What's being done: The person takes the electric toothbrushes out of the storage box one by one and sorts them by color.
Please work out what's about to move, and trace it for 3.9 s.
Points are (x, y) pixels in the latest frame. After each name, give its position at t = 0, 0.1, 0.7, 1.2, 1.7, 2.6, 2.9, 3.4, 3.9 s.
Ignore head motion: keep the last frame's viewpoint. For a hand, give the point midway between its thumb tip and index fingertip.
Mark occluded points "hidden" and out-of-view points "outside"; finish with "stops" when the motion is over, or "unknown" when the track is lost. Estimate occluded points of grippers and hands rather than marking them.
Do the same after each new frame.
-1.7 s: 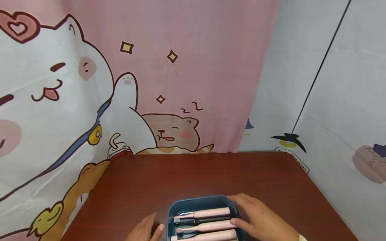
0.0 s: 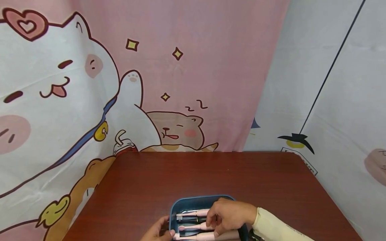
pink electric toothbrush: (207, 236) (208, 236) (207, 236) (206, 236) (207, 229) (209, 216) (210, 207) (214, 192) (219, 176)
right hand: (215, 233) (216, 234) (214, 237) (210, 240) outside (212, 219) (213, 210) (217, 194) (222, 177)

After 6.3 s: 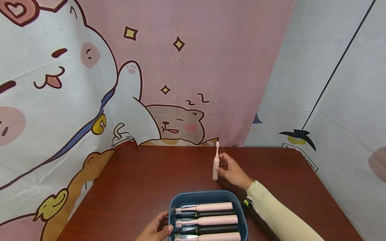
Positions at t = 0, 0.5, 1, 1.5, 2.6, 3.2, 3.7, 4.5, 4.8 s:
right hand: (220, 164) (219, 166) (222, 165) (232, 165) (210, 229) (208, 232) (209, 234) (211, 234) (211, 237)

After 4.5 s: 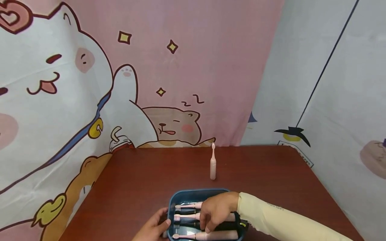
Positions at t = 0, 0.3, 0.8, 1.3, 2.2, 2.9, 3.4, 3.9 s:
pink electric toothbrush: (207, 236) (208, 236) (207, 236) (208, 237) (206, 215) (209, 182) (216, 169) (223, 162)
right hand: (209, 233) (209, 235) (210, 240) (206, 239) (204, 210) (212, 177) (220, 165) (226, 157)

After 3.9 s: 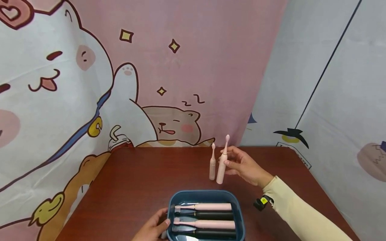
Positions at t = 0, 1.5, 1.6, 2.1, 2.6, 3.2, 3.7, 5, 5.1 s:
right hand: (227, 157) (226, 159) (226, 160) (225, 161) (226, 162) (230, 162) (231, 167) (204, 223) (203, 225)

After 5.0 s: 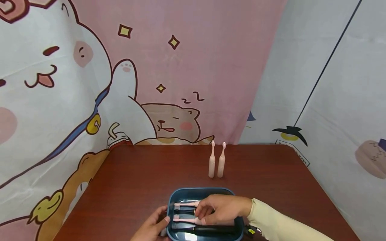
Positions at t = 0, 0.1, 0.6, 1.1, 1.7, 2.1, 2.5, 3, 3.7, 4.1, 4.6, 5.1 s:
black electric toothbrush: (205, 229) (205, 229) (205, 233) (205, 234) (207, 236) (208, 236) (208, 236) (209, 234) (209, 218) (214, 205) (227, 188) (239, 175)
right hand: (204, 220) (203, 222) (203, 227) (203, 229) (205, 235) (205, 236) (207, 237) (209, 235) (210, 218) (217, 204) (231, 184) (244, 171)

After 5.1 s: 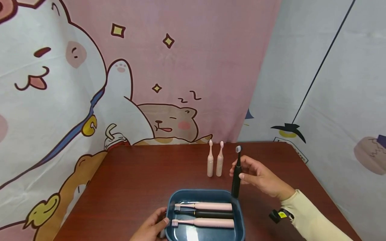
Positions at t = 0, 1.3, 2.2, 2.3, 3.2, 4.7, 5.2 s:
black electric toothbrush: (237, 174) (259, 180) (267, 182) stops
right hand: (242, 171) (264, 177) (272, 179) (272, 179) (273, 180) (290, 168) (284, 170)

